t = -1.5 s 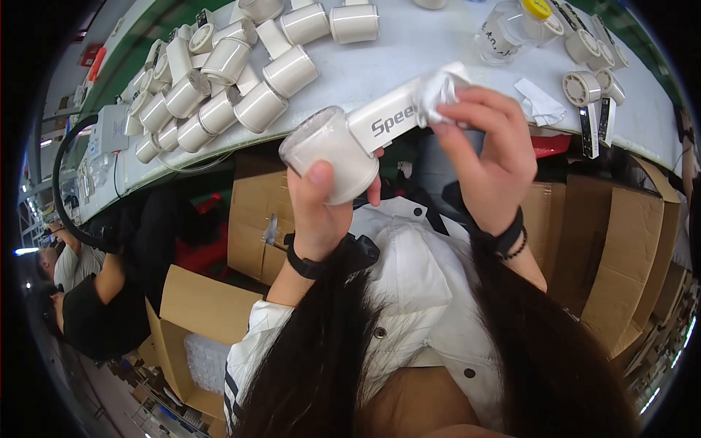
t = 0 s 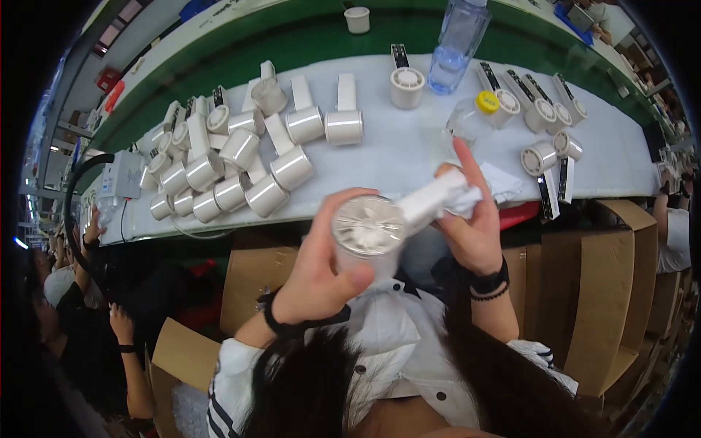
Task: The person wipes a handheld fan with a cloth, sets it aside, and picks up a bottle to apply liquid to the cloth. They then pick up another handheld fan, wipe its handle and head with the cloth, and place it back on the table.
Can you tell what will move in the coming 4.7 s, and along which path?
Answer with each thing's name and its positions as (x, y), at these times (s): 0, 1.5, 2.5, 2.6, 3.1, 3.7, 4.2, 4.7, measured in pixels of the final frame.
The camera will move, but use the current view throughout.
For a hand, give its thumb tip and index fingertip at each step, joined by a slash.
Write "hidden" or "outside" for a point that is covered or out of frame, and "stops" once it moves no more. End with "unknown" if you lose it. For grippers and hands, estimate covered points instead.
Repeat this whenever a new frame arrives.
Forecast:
white handheld fan: (386, 222) (457, 221) (398, 237) (399, 237) (444, 263) (357, 215) (142, 191) hidden
crumpled white cloth: (462, 199) (507, 220) (526, 216) (526, 220) (537, 216) (493, 202) (477, 203) (484, 220)
left hand: (379, 261)/(369, 191) (451, 251)/(450, 170) (379, 249)/(372, 205) (380, 250)/(372, 205) (422, 290)/(436, 311) (356, 247)/(353, 252) (157, 190)/(141, 182) (156, 195)/(151, 183)
right hand: (445, 208)/(460, 146) (498, 231)/(513, 189) (532, 210)/(530, 190) (528, 217)/(531, 196) (548, 216)/(560, 198) (501, 202)/(504, 195) (488, 204)/(489, 198) (493, 218)/(496, 213)

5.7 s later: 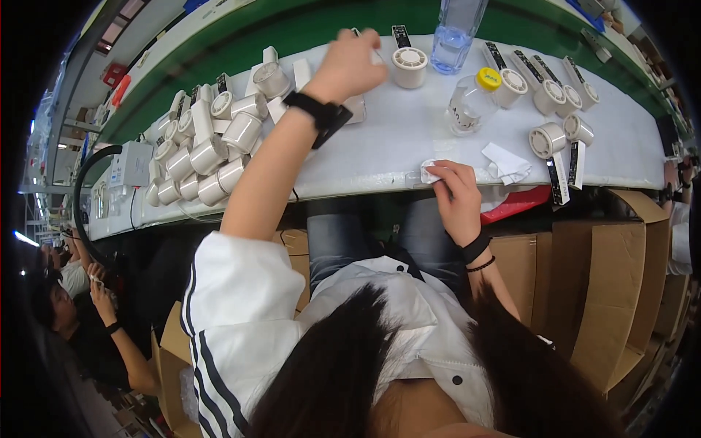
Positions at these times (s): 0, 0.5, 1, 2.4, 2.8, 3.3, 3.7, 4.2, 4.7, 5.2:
white handheld fan: (370, 55) (355, 207) (363, 232) (366, 212) (359, 209) (366, 209) (362, 212) (364, 211) (362, 209) (357, 208)
crumpled white cloth: (432, 171) (385, 151) (403, 171) (360, 211) (378, 207) (415, 206) (389, 199) (393, 176) (386, 185) (407, 167)
left hand: (372, 61)/(374, 44) (349, 227)/(338, 218) (354, 259)/(343, 248) (311, 200)/(360, 181) (308, 205)/(354, 181) (291, 213)/(346, 170) (295, 213)/(348, 175) (308, 203)/(358, 178) (309, 205)/(355, 187) (303, 203)/(351, 183)
right hand: (442, 180)/(435, 168) (404, 158)/(407, 144) (401, 180)/(407, 176) (391, 215)/(378, 204) (399, 210)/(388, 199) (415, 214)/(418, 198) (400, 215)/(405, 194) (406, 195)/(409, 184) (396, 206)/(401, 196) (411, 174)/(419, 160)

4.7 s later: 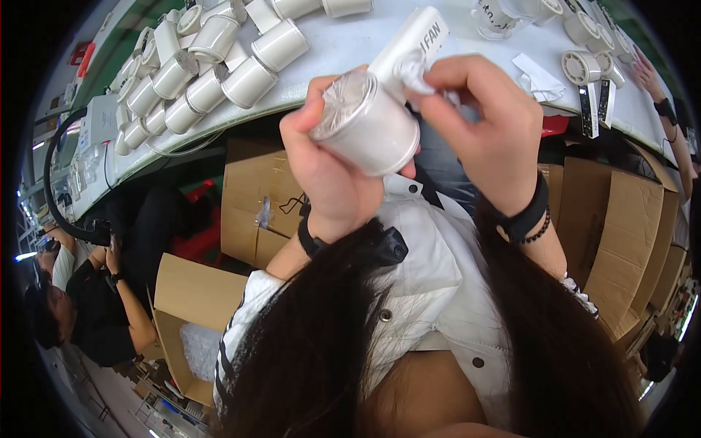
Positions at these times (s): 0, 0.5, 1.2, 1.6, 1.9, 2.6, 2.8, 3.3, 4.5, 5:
white handheld fan: (378, 104) (372, 103) (374, 132) (102, 123) (108, 126) (120, 116) stops
white handheld fan: outside outside outside outside outside outside outside (412, 69) (381, 104) (372, 97)
crumpled white cloth: (414, 72) (443, 51) (497, 47) (522, 72) (535, 98) (517, 101) (488, 105) (429, 73) (451, 46) (380, 96)
left hand: (302, 101)/(367, 76) (293, 98)/(362, 70) (296, 156)/(347, 113) (122, 125)/(106, 120) (114, 121)/(107, 121) outside outside (404, 98)/(392, 60) (350, 119)/(383, 96) (300, 110)/(373, 93)
right hand: (427, 102)/(436, 87) (450, 60)/(459, 44) (490, 60)/(493, 46) (527, 84)/(529, 76) (540, 116)/(541, 108) (521, 109)/(521, 101) (495, 113)/(496, 104) (462, 92)/(466, 72) (465, 39)/(462, 44) (442, 96)/(437, 81)

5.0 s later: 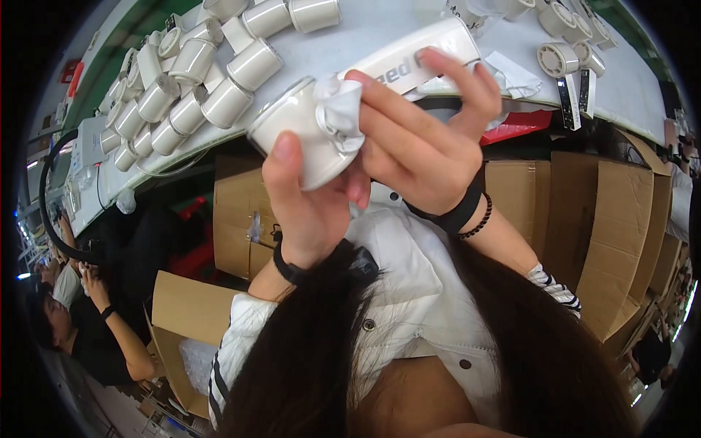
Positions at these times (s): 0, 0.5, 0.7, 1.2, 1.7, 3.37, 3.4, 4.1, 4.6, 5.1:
white handheld fan: (334, 114) (340, 118) (344, 132) (345, 146) (337, 133) (347, 41) (347, 42) (340, 43) stops
crumpled white cloth: (341, 113) (519, 45) (446, 45) (446, 25) (539, 59) outside outside hidden hidden (545, 15)
clear bottle with yellow cap: (476, 11) (476, 11) (476, 11) (476, 11) (476, 11) (470, 9) (474, 10) (419, 51) (459, 28) (507, 12)
left hand: (263, 135)/(337, 110) (277, 138)/(354, 120) (310, 172)/(344, 121) (389, 219)/(323, 129) (317, 185)/(336, 116) (328, 45)/(312, 68) (328, 48)/(305, 71) (429, 89)/(397, 30) (441, 64)/outside outside
right hand: (403, 106)/(395, 92) (528, 59)/(534, 44) (481, 63)/(485, 43) (423, 75)/(443, 70) (544, 69)/(559, 41) outside outside (429, 72)/(409, 63) (455, 50)/(433, 35) (547, 32)/(564, 18)

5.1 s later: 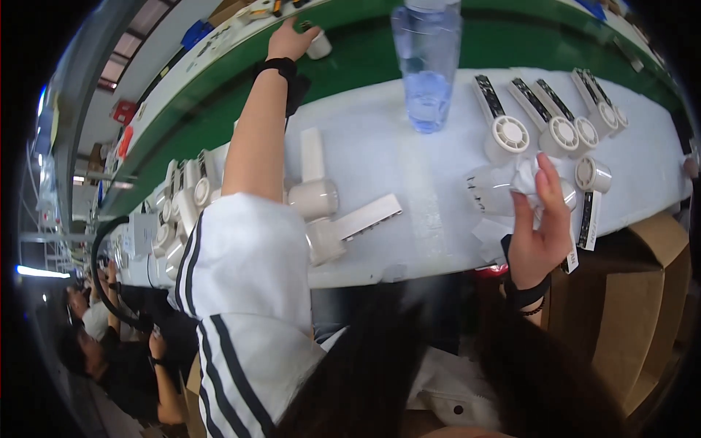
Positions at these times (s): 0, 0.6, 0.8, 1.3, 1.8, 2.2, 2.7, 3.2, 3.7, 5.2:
white handheld fan: (340, 232) (340, 232) (340, 232) (352, 240) (361, 236) (356, 236) (154, 232) (152, 245) hidden hidden
white handheld fan: (315, 42) (348, 120) (358, 155) (358, 155) (358, 155) (358, 155) (358, 155) (358, 155) (358, 155) (377, 312)
crumpled white cloth: (527, 176) (527, 166) (534, 182) (381, 212) (399, 193) (373, 224) (441, 233) (482, 256) (454, 269) (395, 251)
left hand: (320, 30)/(300, 18) (355, 133)/(363, 99) (361, 192)/(362, 151) (362, 268)/(361, 256) (372, 266)/(368, 258) (356, 260)/(355, 253) (162, 239)/(150, 235) (158, 240)/(150, 245) (181, 208)/(175, 193) (392, 315)/(384, 292)
right hand: (530, 195)/(547, 178) (540, 183)/(544, 164) (526, 206)/(546, 189) (391, 220)/(386, 210) (404, 200)/(404, 190) (388, 225)/(391, 219) (451, 239)/(454, 230) (488, 262)/(492, 254) (461, 268)/(466, 259) (400, 264)/(401, 259)

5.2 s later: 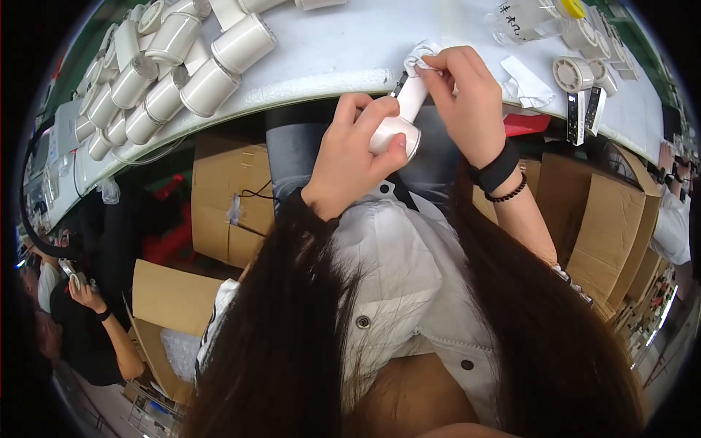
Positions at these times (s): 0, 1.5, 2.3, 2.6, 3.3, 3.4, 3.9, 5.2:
white handheld fan: (399, 123) (404, 118) (403, 124) (402, 118) (389, 39) (383, 34) (383, 34) hidden
crumpled white cloth: (422, 58) (423, 92) (420, 93) (419, 93) (568, 1) outside (566, 48) (436, 93)
clear bottle with yellow cap: (531, 19) (531, 19) (531, 19) (531, 19) (531, 19) (531, 19) (504, 38) (460, 20)
left hand: (402, 142)/(397, 109) (418, 153)/(423, 126) (417, 154)/(421, 126) (417, 147)/(418, 120) (364, 49)/(365, 25) (359, 51)/(356, 24) (451, 70)/(438, 17) (489, 74)/outside
right hand: (424, 76)/(427, 68) (442, 104)/(436, 93) unknown

